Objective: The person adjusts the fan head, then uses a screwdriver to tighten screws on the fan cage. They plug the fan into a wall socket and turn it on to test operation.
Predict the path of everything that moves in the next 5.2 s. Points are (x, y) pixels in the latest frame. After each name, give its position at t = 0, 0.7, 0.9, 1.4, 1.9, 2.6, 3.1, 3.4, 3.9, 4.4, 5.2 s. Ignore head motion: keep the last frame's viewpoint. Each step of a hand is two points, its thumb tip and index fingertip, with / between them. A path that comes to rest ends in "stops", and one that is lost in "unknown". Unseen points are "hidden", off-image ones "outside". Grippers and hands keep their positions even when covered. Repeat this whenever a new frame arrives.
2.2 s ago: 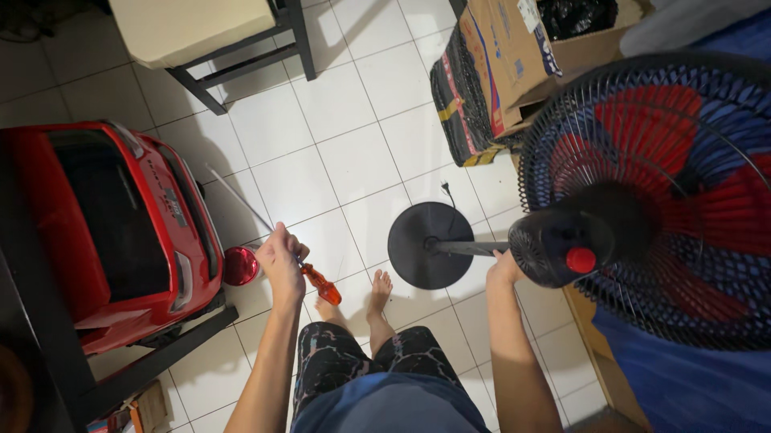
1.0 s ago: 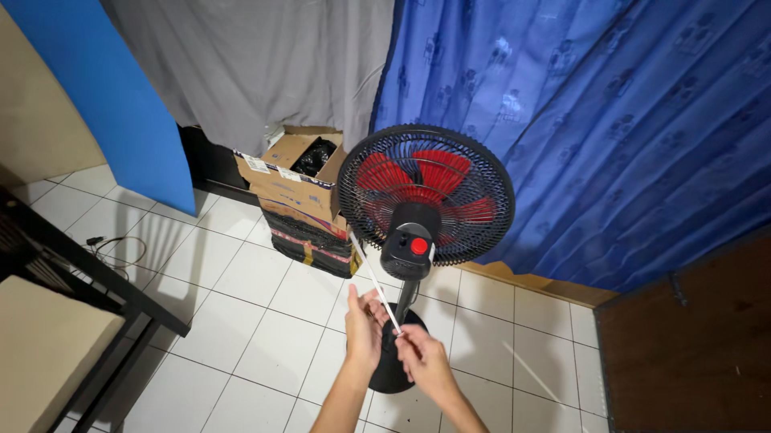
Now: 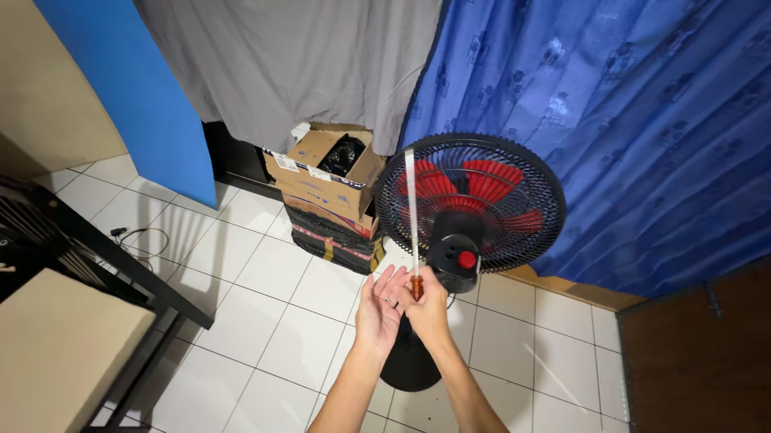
long screwdriver with orange handle: (414, 241) (420, 239) (406, 247) (421, 274) (435, 280) (438, 279) (417, 252) (417, 239) (417, 234) (417, 230) (428, 218)
left hand: (371, 278)/(393, 269) (385, 277)/(393, 273) (385, 274)/(395, 271) (377, 227)/(384, 222) (393, 198)/(402, 193) (402, 191)/(409, 190) (421, 157)/(427, 162) (434, 152)/(433, 156) (432, 147)/(430, 150) (428, 153)/(431, 145) (430, 153)/(434, 144)
right hand: (401, 287)/(410, 282) (392, 276)/(402, 280) (392, 282)/(401, 285) (423, 318)/(424, 297) (442, 317)/(447, 296) (444, 319)/(448, 298) (404, 287)/(415, 259) (404, 267)/(416, 241) (401, 261)/(414, 237) (402, 256)/(415, 233) (422, 234)/(422, 215)

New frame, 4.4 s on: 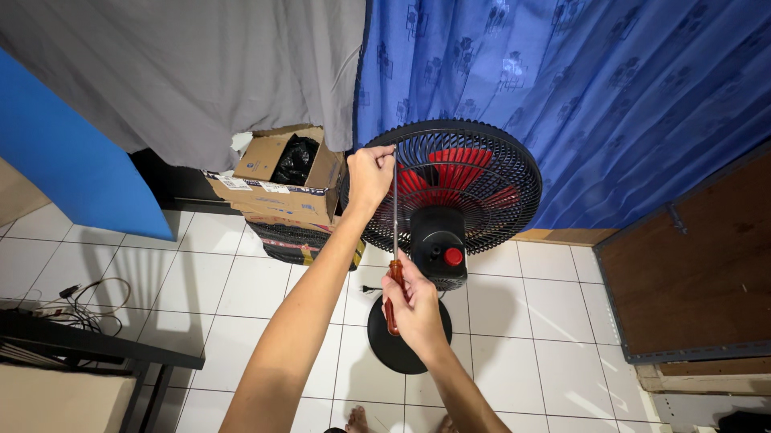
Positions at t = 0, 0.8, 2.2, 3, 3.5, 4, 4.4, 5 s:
black standing fan with red blades: (438, 241) (439, 232) (438, 223) stops
long screwdriver with orange handle: (395, 247) (406, 235) (402, 224) (404, 214) stops
left hand: (388, 154)/(389, 144) (391, 153)/(393, 141) (388, 140)/(389, 123) (403, 163)/(389, 121) (404, 160)/(390, 130) stops
right hand: (385, 280)/(394, 249) (403, 256)/(398, 231) (409, 226)/(393, 238) (403, 229)/(400, 236) (404, 229)/(406, 231) (401, 229)/(402, 232) (404, 225)/(399, 230) (395, 232)/(399, 233)

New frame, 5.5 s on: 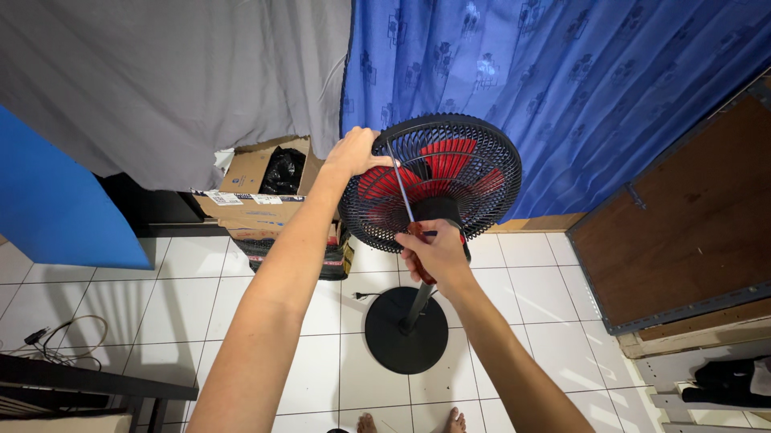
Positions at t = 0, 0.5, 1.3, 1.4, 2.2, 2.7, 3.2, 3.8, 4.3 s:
left hand: (397, 167)/(380, 141) (395, 169)/(378, 142) (397, 169)/(372, 140) (396, 168)/(372, 141) (395, 168)/(369, 141) stops
right hand: (403, 232)/(410, 233) (402, 236)/(415, 230) (397, 232)/(406, 232) (402, 223)/(403, 227) (409, 209)/(407, 209) (406, 211)/(413, 205) (406, 200)/(397, 200) (400, 199)/(391, 201) (404, 193)/(387, 193)

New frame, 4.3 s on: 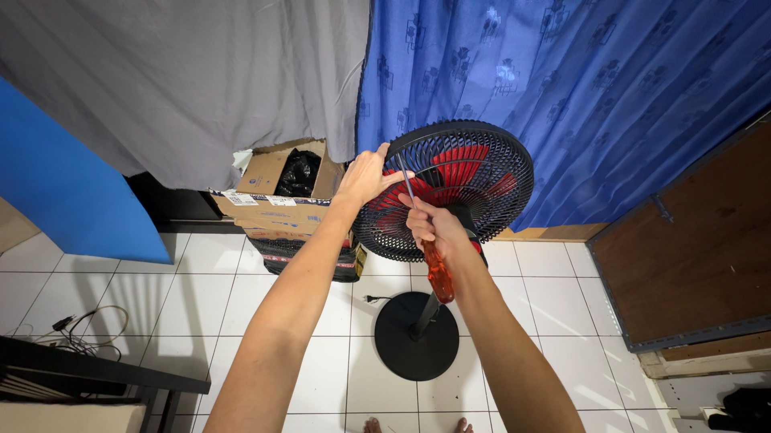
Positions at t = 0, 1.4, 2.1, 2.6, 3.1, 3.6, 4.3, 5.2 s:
black standing fan with red blades: (458, 221) (451, 232) (457, 271) stops
long screwdriver with orange handle: (424, 231) (404, 240) (440, 342) outside outside outside (537, 383) outside
left hand: (413, 176)/(384, 150) (402, 180)/(381, 139) (392, 321)/(411, 303) (479, 432)/(492, 410) (499, 432)/(501, 428) (483, 430)/(479, 421) (472, 412)/(479, 411) outside/(417, 432)
right hand: (418, 199)/(401, 198) (402, 199)/(395, 205) (430, 345)/(429, 336) outside outside/(515, 432) (527, 390)/(509, 400) (523, 421)/(512, 400) outside

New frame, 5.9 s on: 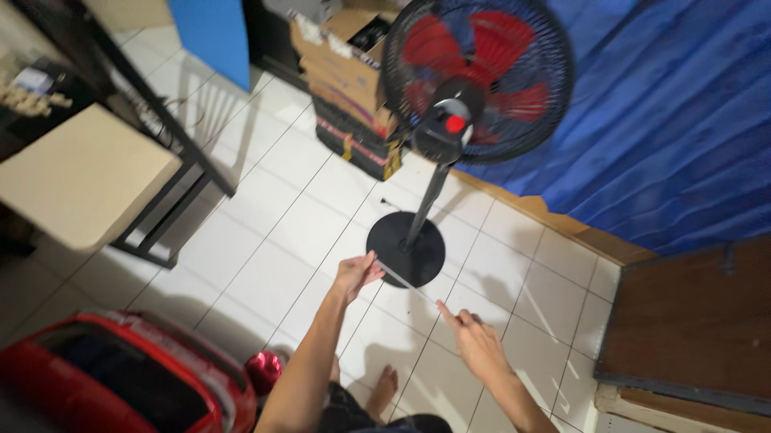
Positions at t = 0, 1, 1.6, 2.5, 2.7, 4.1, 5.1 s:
long screwdriver with orange handle: (431, 302) (459, 299) (460, 293) (377, 264) (385, 258) (472, 238) (516, 192)
left hand: (372, 252)/(375, 260) (425, 231)/(424, 238) (466, 219)/(471, 221) (385, 189)/(389, 192) (393, 193)/(397, 196) (513, 160)/(514, 164) (527, 182)/(526, 180)
right hand: (467, 336)/(442, 299) (482, 351)/(474, 309) (444, 321)/(447, 294) (403, 260)/(396, 256) (411, 251)/(408, 245) (500, 239)/(497, 232) (522, 168)/(523, 158)

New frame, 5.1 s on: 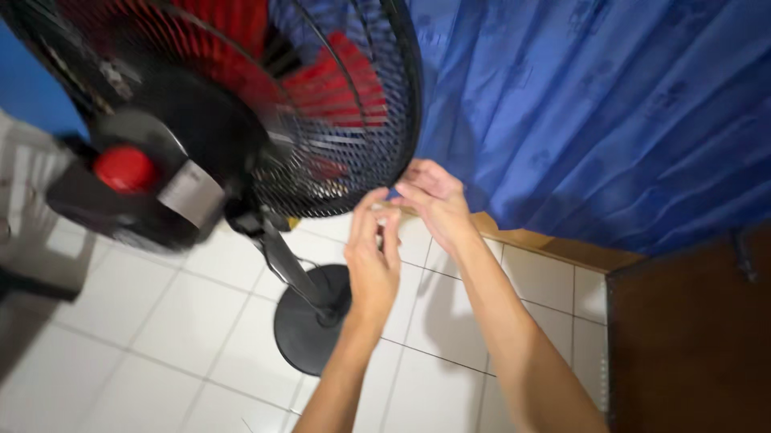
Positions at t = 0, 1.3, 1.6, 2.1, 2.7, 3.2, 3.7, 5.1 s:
black standing fan with red blades: (193, 150) (185, 164) (186, 171) (230, 167) (257, 141) (291, 156) (298, 122) (298, 122)
long screwdriver with orange handle: (381, 238) (336, 345) (350, 342) (335, 333) (336, 305) (341, 307) (406, 237) (435, 329)
left hand: (396, 214)/(395, 211) (400, 216)/(391, 208) (411, 220)/(403, 217) (387, 223)/(383, 221) (401, 212)/(395, 213) (412, 211)/(410, 210) (420, 222)/(421, 221) (429, 213)/(438, 221)
right hand: (403, 184)/(402, 165) (391, 192)/(395, 162) (400, 188)/(403, 160) (418, 183)/(428, 152) (434, 170)/(433, 154) (446, 177)/(442, 166) (454, 199)/(454, 188) (437, 367)/(451, 337)

